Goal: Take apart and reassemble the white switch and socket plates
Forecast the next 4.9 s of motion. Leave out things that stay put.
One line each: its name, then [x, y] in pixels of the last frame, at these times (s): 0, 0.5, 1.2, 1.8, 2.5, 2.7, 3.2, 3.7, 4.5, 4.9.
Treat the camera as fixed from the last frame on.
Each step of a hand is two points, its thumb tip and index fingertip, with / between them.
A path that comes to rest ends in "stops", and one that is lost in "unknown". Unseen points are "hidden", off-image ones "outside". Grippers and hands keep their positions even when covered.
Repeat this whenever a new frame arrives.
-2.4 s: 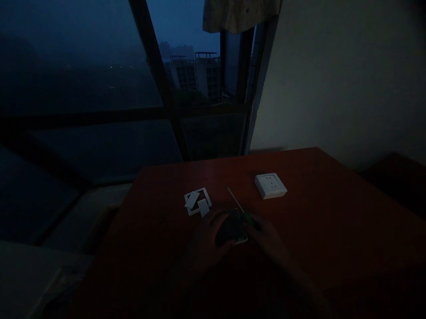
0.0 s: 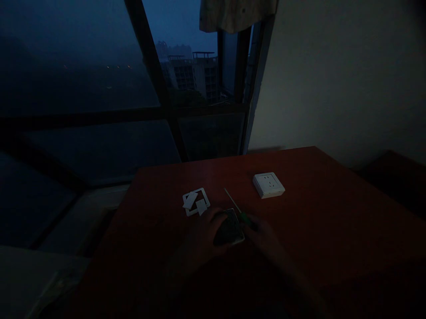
left hand: [227, 245]/[231, 218] [227, 245]/[230, 218] [226, 246]/[231, 219] [228, 247]/[231, 218] [156, 225]/[161, 221] [158, 226]/[163, 224] [209, 226]/[213, 226] [233, 223]/[238, 224] [235, 224]/[240, 225] [224, 233]/[224, 211]
right hand: [241, 224]/[236, 222] [241, 225]/[237, 223] [241, 226]/[236, 222] [241, 225]/[237, 222] [244, 224]/[240, 221] [244, 223]/[240, 221] [244, 223]/[240, 220] [244, 224]/[240, 220] [244, 223]/[239, 220] [251, 222]/[245, 218]

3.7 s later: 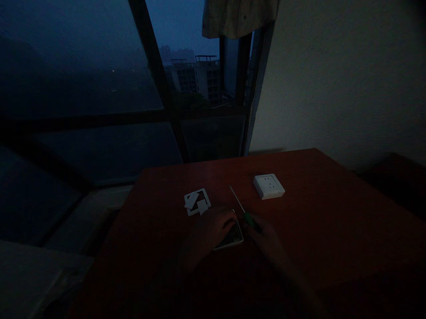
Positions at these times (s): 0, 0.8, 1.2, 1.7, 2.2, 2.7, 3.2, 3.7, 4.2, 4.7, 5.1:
green-handled screwdriver: [246, 214] [246, 216] [251, 214] [271, 194] [259, 203] [258, 205] [256, 206] [246, 204] stops
left hand: [233, 223]/[238, 225] [235, 225]/[240, 226] [224, 233]/[224, 211] [227, 249]/[220, 213] stops
right hand: [244, 224]/[240, 221] [244, 224]/[239, 221] [252, 223]/[246, 219] [279, 199]/[272, 183] [260, 192]/[261, 191] [260, 193]/[261, 191] [257, 197]/[258, 194] [237, 208]/[239, 199] [245, 212]/[240, 205] [240, 195]/[242, 189] [241, 197]/[245, 190]

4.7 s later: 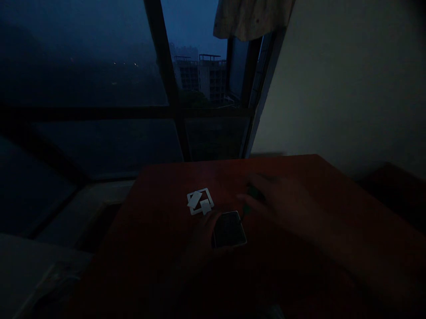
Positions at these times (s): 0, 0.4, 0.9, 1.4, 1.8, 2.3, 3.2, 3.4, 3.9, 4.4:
right hand: [246, 196]/[248, 190] [247, 198]/[251, 192] [248, 204]/[244, 193] [250, 204]/[245, 194] [248, 201]/[248, 191] [249, 202]/[245, 190] [248, 201]/[237, 183] [248, 196]/[237, 179] [250, 207]/[235, 187] [244, 202]/[242, 189]

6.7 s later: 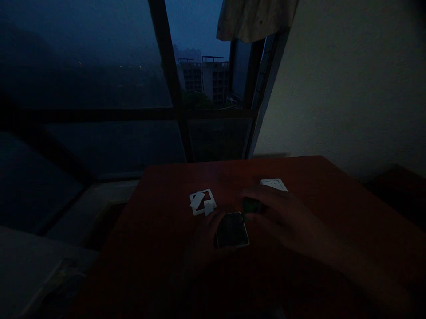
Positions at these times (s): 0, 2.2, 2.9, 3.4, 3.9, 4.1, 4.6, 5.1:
green-handled screwdriver: [248, 206] [253, 211] [252, 212] [251, 212] [251, 212] [251, 213] [252, 213] [260, 210]
left hand: [235, 250]/[227, 213] [170, 217]/[174, 215] [209, 232]/[213, 229] [216, 229]/[221, 228] [218, 230]/[223, 231] [218, 231]/[222, 232] [219, 231]/[222, 231] [220, 242]/[219, 218]
right hand: [257, 213]/[240, 194] [270, 211]/[270, 215] [270, 212]/[269, 214] [269, 212]/[269, 214] [269, 211]/[268, 214] [269, 211]/[268, 214] [269, 212]/[268, 214] [277, 206]/[276, 205]

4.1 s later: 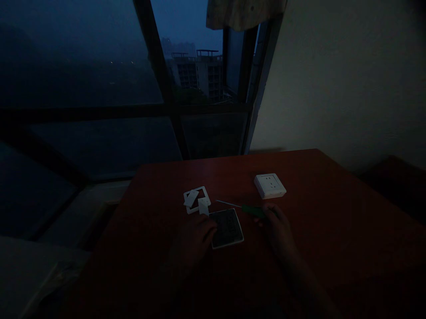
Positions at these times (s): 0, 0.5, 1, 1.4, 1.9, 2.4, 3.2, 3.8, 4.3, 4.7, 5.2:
green-handled screwdriver: [246, 209] [247, 209] [255, 207] [246, 208] [243, 210] [217, 207] [220, 198] [216, 200] [212, 203] [211, 203] [218, 202]
left hand: [213, 229]/[218, 230] [214, 229]/[217, 229] [215, 240]/[214, 216] [220, 244]/[213, 214] stops
right hand: [264, 207]/[264, 210] [264, 208]/[264, 210] [271, 202]/[271, 201] [246, 203]/[247, 200] [243, 206]/[243, 202] [216, 216]/[208, 203] [214, 201]/[209, 181] [213, 203]/[206, 184] [208, 208]/[199, 191] [209, 209]/[200, 191] [209, 206]/[206, 184]

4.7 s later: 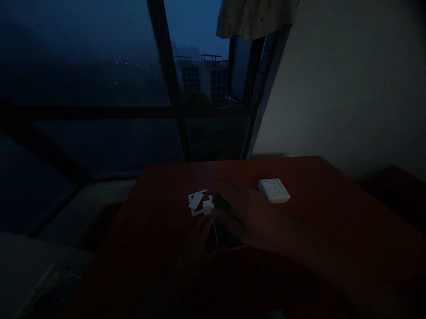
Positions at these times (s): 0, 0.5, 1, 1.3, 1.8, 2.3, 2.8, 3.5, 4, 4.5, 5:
right hand: [218, 211]/[209, 193] [218, 208]/[214, 186] [222, 207]/[209, 181] [219, 203]/[212, 180] [220, 208]/[207, 183] [218, 204]/[213, 186] [218, 203]/[214, 184] [217, 206]/[213, 188] [217, 205]/[217, 188] [218, 212]/[210, 191] [218, 210]/[210, 191]

